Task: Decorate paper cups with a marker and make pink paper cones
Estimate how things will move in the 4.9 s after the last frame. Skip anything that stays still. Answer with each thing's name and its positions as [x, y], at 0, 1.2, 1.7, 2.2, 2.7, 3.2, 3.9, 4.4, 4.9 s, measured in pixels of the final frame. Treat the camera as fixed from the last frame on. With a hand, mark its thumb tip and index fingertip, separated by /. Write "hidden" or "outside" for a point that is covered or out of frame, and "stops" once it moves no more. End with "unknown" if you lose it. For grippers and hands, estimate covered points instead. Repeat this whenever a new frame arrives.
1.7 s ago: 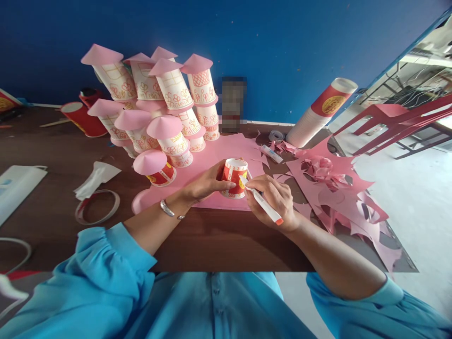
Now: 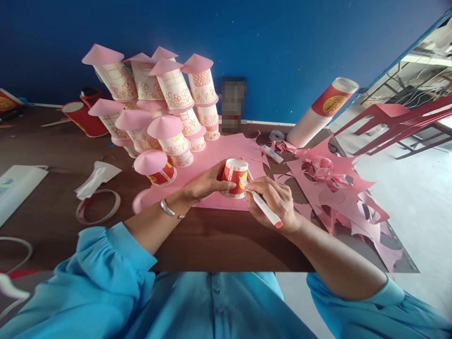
white marker with red end: [263, 205] [260, 205] [261, 205] [264, 203] [264, 202] [276, 206] [261, 198] [262, 200] [261, 203]
right hand: [249, 191]/[244, 191] [246, 189]/[243, 192] [250, 188]/[246, 193] [251, 187]/[247, 191] [252, 186]/[246, 191] [256, 186]/[253, 185] [249, 188]/[246, 178] [247, 187]/[245, 185] [246, 191]/[244, 190]

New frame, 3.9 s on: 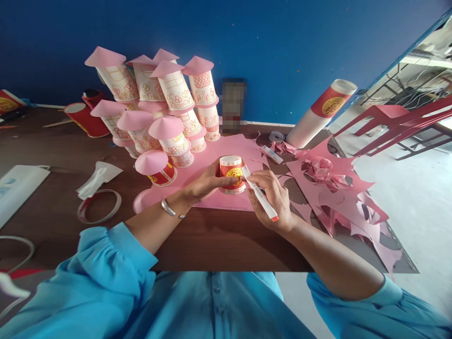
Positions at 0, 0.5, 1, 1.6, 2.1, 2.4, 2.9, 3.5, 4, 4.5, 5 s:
right hand: [249, 188]/[246, 178] [247, 187]/[245, 185] [246, 191]/[244, 191] [247, 189]/[245, 188] [247, 189]/[244, 189] [246, 189]/[244, 188] [248, 187]/[244, 188] [251, 186]/[246, 189] [246, 191]/[242, 190] stops

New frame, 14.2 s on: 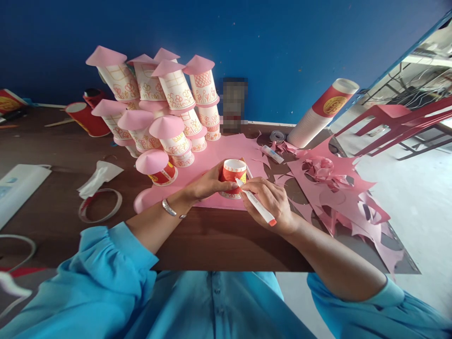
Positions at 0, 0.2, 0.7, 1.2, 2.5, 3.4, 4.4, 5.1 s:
red paper cup with gold emblem: [234, 179] [234, 179] [234, 179] [233, 179] [235, 176] [232, 176] [229, 172] [230, 169]
white marker with red end: [257, 204] [258, 204] [260, 203] [262, 203] [267, 196] [267, 198] [267, 204] [264, 195]
left hand: [239, 186]/[243, 168] [239, 186]/[243, 167] [239, 186]/[243, 168] [240, 186]/[245, 169] [237, 180]/[242, 163] [240, 181]/[242, 169] [230, 174]/[238, 162] [233, 175]/[238, 163]
right hand: [244, 190]/[240, 192] [244, 191]/[240, 193] [247, 190]/[243, 193] [249, 188]/[245, 191] [251, 185]/[250, 179] [250, 187]/[248, 183] [250, 189]/[247, 189] [249, 186]/[246, 182]

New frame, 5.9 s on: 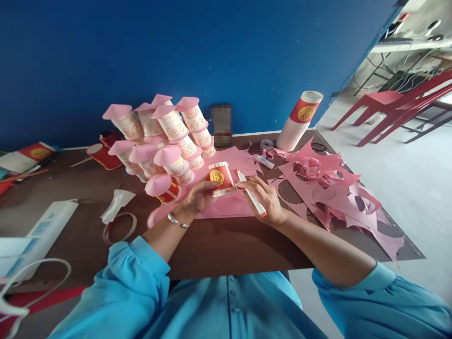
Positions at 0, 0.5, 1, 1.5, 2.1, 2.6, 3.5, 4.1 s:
red paper cup with gold emblem: [221, 178] [217, 176] [218, 171] [217, 173] [212, 173] stops
white marker with red end: [252, 196] [243, 198] [248, 188] [248, 187] [242, 193] [243, 195] [248, 188] [234, 183]
left hand: [219, 183]/[226, 172] [213, 175]/[222, 174] [209, 169]/[219, 163] [209, 175]/[216, 164] [208, 175]/[218, 166] [208, 175]/[218, 163] [200, 171]/[215, 163] [205, 174]/[216, 169]
right hand: [244, 192]/[234, 184] [235, 198]/[227, 189] [237, 190]/[234, 178] [239, 185]/[231, 177] [229, 194]/[226, 183] [234, 194]/[227, 184] [232, 184]/[231, 179] [224, 178]/[220, 174]

